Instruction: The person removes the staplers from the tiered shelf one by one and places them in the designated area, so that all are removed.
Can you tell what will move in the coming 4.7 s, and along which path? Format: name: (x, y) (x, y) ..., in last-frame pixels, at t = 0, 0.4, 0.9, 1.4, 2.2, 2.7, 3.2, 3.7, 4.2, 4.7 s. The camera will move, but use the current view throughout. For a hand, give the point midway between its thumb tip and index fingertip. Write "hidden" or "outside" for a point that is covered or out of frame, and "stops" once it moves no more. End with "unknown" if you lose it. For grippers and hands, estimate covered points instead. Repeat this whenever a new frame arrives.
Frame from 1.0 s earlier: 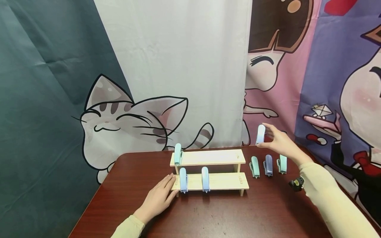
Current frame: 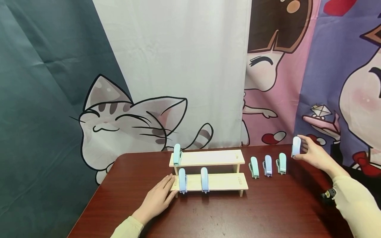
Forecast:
light blue stapler: (296, 146) (299, 154) (301, 160) stops
right hand: (297, 147) (300, 155) (302, 161) (304, 163) (303, 163) (302, 162) (299, 149) (277, 138) (251, 129) (224, 126)

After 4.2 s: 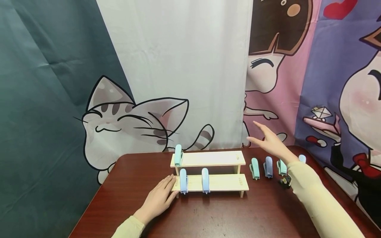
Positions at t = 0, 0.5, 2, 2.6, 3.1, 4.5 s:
right hand: (252, 130) (225, 127) (180, 144) (177, 153) stops

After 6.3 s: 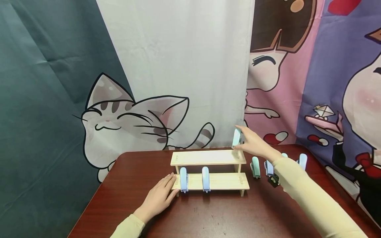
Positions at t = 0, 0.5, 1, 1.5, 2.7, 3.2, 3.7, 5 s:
mint green stapler: (236, 138) (250, 146) (260, 163) (260, 180) (260, 190) (262, 190) (262, 189) hidden
right hand: (235, 137) (249, 145) (258, 161) (258, 179) (258, 189) (259, 190) (258, 188) (233, 177)

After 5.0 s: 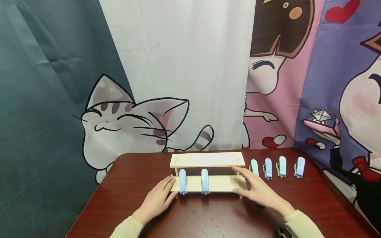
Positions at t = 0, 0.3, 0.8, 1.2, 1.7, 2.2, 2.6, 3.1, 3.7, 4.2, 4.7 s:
light blue stapler: (205, 181) (205, 181) (205, 181) (205, 181) (204, 180) (204, 180) (205, 179) (215, 178) (237, 173) (258, 174) (277, 176)
right hand: (232, 179) (222, 181) (212, 183) (206, 183) (203, 181) (202, 181) (203, 181) (213, 177) (236, 174) (257, 172) (275, 175)

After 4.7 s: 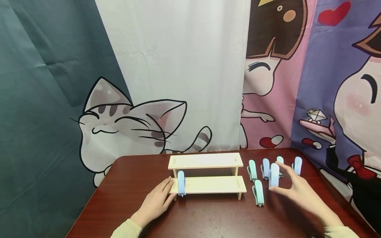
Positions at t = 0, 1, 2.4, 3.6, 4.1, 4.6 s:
light blue stapler: (274, 176) (276, 188) (277, 191) stops
right hand: (273, 175) (274, 188) (277, 192) (268, 176) (256, 171) (241, 170)

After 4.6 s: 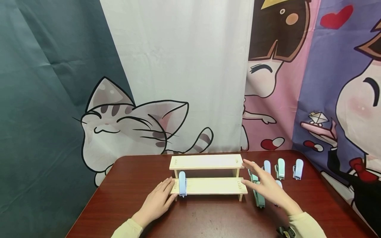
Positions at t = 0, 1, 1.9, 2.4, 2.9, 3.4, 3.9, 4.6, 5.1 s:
right hand: (242, 171) (218, 174) (203, 178) (197, 180) (192, 182) (187, 184) (185, 184) (180, 183) (180, 184)

